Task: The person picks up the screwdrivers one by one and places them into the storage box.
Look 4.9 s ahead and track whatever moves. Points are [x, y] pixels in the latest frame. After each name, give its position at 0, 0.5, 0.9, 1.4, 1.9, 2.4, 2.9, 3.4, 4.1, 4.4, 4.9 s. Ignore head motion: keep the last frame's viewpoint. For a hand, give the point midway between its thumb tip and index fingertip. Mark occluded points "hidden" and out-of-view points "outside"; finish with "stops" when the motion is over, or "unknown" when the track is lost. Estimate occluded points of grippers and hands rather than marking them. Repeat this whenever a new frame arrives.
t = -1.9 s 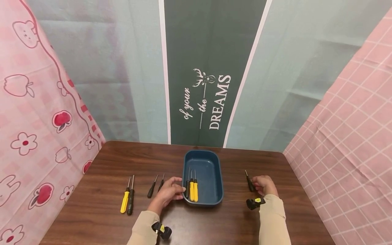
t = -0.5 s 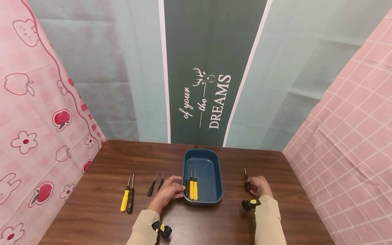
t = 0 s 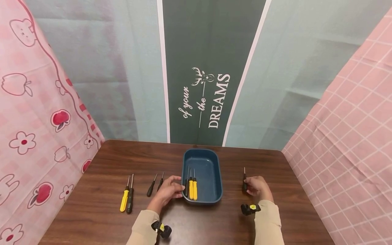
small black screwdriver: [244, 180] [239, 178] [234, 178] [227, 178] [218, 179] [212, 181] [207, 182] [202, 186] [198, 189] stops
left hand: [185, 185] [186, 185] [185, 186] [186, 185] [186, 185] [185, 186] [186, 186] [186, 185] [186, 185] [184, 184] [176, 185]
right hand: [250, 184] [245, 182] [240, 181] [232, 181] [222, 182] [216, 185] [211, 186] [207, 189] [205, 190] [204, 188] [208, 187]

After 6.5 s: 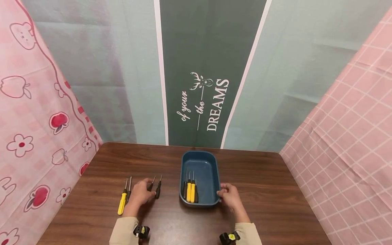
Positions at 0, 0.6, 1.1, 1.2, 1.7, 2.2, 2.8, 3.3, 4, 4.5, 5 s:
small black screwdriver: [151, 186] [151, 187] [149, 188] [149, 188] [151, 188] [160, 187] [170, 184] [178, 183] [190, 180] [198, 179] [200, 187]
left hand: [155, 189] [150, 194] [149, 196] [149, 195] [154, 195] [163, 193] [174, 190] [181, 190] [195, 187] [201, 181] [204, 190]

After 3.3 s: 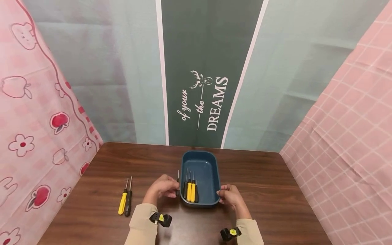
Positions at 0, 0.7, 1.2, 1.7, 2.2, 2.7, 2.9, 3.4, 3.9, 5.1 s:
small black screwdriver: [178, 183] [190, 181] [197, 179] [200, 187] [200, 192] [208, 186] stops
left hand: [181, 191] [194, 187] [201, 181] [204, 190] [201, 194] [203, 189] [204, 190] [204, 188] [198, 187] [183, 185]

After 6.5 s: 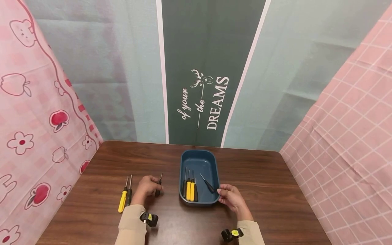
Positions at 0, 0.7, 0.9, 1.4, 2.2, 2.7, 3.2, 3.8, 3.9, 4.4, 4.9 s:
small black screwdriver: [159, 185] [159, 185] [158, 185] [163, 185] [174, 178] [185, 177] [192, 178] [195, 180] [195, 181] [199, 184] [205, 187]
left hand: [162, 187] [162, 190] [162, 190] [165, 188] [178, 183] [189, 179] [196, 181] [199, 182] [197, 181] [199, 181] [201, 183]

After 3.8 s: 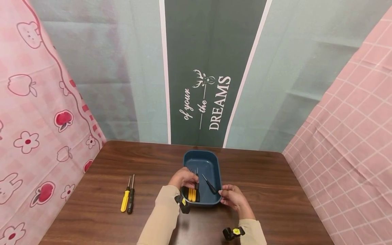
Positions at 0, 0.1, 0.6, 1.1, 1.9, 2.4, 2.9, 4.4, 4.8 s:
small black screwdriver: [197, 180] [197, 181] [201, 184] [208, 187] stops
left hand: [201, 182] [199, 181] [201, 181] [203, 184] [207, 185] [206, 186] [204, 185] [185, 183] [177, 185]

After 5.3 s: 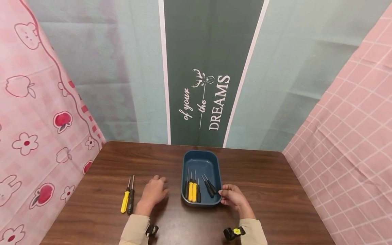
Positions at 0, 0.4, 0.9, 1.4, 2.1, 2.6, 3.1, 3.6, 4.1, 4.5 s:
yellow-handled screwdriver: [126, 195] [126, 195] [126, 195] [126, 195] [126, 195] [126, 195] [126, 195] [127, 195] [130, 193] [138, 191]
left hand: [170, 188] [162, 188] [154, 190] [147, 192] [137, 192] [129, 195] [127, 201] [126, 201] [131, 199] [139, 197]

